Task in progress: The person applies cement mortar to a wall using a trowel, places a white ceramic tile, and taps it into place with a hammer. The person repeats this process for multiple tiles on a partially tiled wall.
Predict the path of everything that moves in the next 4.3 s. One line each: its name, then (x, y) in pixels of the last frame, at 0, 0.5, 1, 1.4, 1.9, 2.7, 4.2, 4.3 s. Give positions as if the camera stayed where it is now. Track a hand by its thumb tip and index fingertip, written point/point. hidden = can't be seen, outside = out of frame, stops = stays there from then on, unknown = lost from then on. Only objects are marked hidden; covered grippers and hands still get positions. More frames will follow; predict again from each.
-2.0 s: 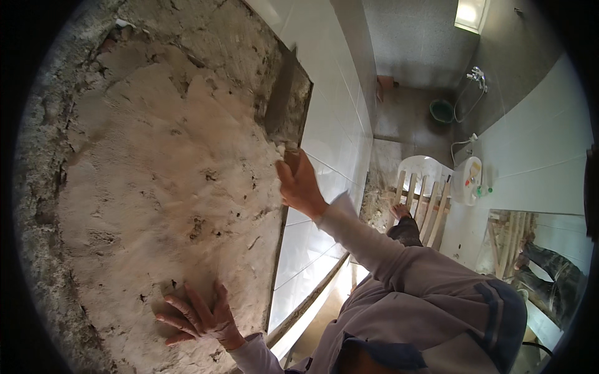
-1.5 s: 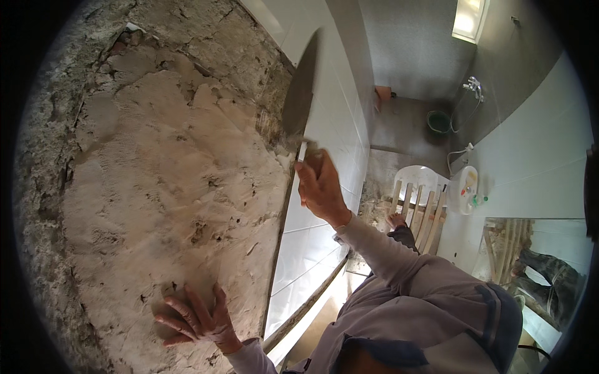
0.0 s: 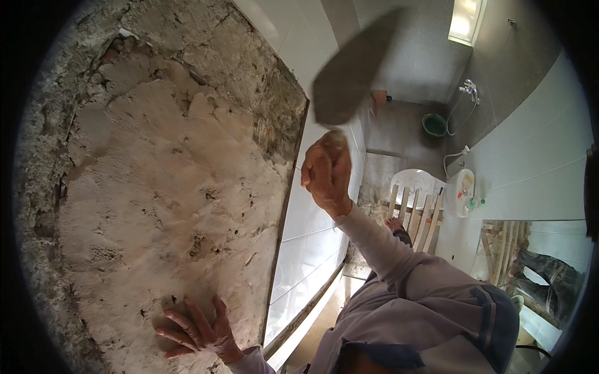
pointed metal trowel with wooden handle: (342, 89) (298, 111) (277, 119) (290, 106) (375, 108) (277, 125) (276, 152) (294, 142)
right hand: (312, 153)/(312, 152) (296, 158)/(301, 157) (295, 161)/(302, 167) (300, 153)/(307, 154) (305, 155)/(304, 153) (294, 170)/(304, 167) (303, 187)/(312, 182) (304, 185)/(314, 180)

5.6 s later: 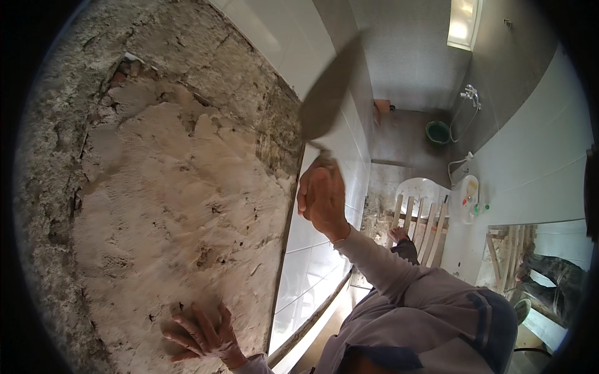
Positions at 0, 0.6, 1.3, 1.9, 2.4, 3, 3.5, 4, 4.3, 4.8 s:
pointed metal trowel with wooden handle: (322, 110) (275, 140) (301, 141) (397, 123) (278, 154) (333, 145) (299, 141) (329, 137) (332, 151) (336, 144)
right hand: (309, 175)/(307, 179) (289, 184)/(288, 187) (301, 187)/(299, 184) (325, 175)/(314, 176) (297, 197)/(299, 199) (302, 194)/(303, 191) (309, 184)/(311, 186) (307, 187)/(312, 185) (302, 197)/(308, 195) (331, 185)/(332, 188)

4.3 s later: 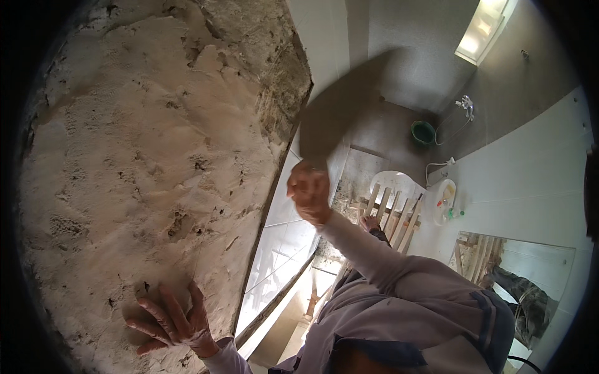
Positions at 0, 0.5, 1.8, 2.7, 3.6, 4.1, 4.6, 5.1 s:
pointed metal trowel with wooden handle: (329, 126) (333, 119) (312, 151) (313, 179) (345, 109) (337, 159) (347, 101) (338, 155)
left hand: (187, 284)/(157, 283) (188, 286)/(154, 286) (190, 288)/(153, 292) (187, 288)/(152, 288) (189, 292)/(154, 297) (185, 295)/(155, 300) (187, 296)/(159, 301) (189, 290)/(156, 295)
right hand: (289, 171)/(295, 168) (321, 162)/(321, 165) (339, 176)/(328, 195) (345, 205)/(327, 223) (369, 127)/(371, 142) (368, 172)/(369, 191) (370, 118)/(372, 140) (364, 177)/(366, 196)

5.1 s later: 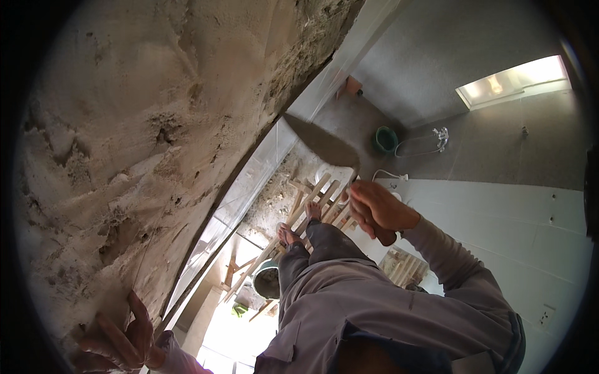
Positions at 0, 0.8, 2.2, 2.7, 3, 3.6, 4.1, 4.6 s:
pointed metal trowel with wooden handle: (334, 151) (296, 237) (316, 248) (323, 233) (320, 237) (287, 253) (284, 265) (312, 242)
left hand: (127, 290)/(90, 307) (123, 290)/(81, 301) (154, 240)/(113, 224) (182, 252)/(152, 228) (285, 275)/(287, 270) (293, 266)/(295, 272) (296, 275)/(299, 280) (336, 246)/(344, 247)
right hand: (356, 188)/(347, 207) (333, 256)/(327, 262) (307, 267)/(310, 267) (321, 263)/(323, 258) (319, 274)/(323, 262) (332, 290)/(329, 278) (373, 272)/(376, 271) (351, 262)/(345, 258)

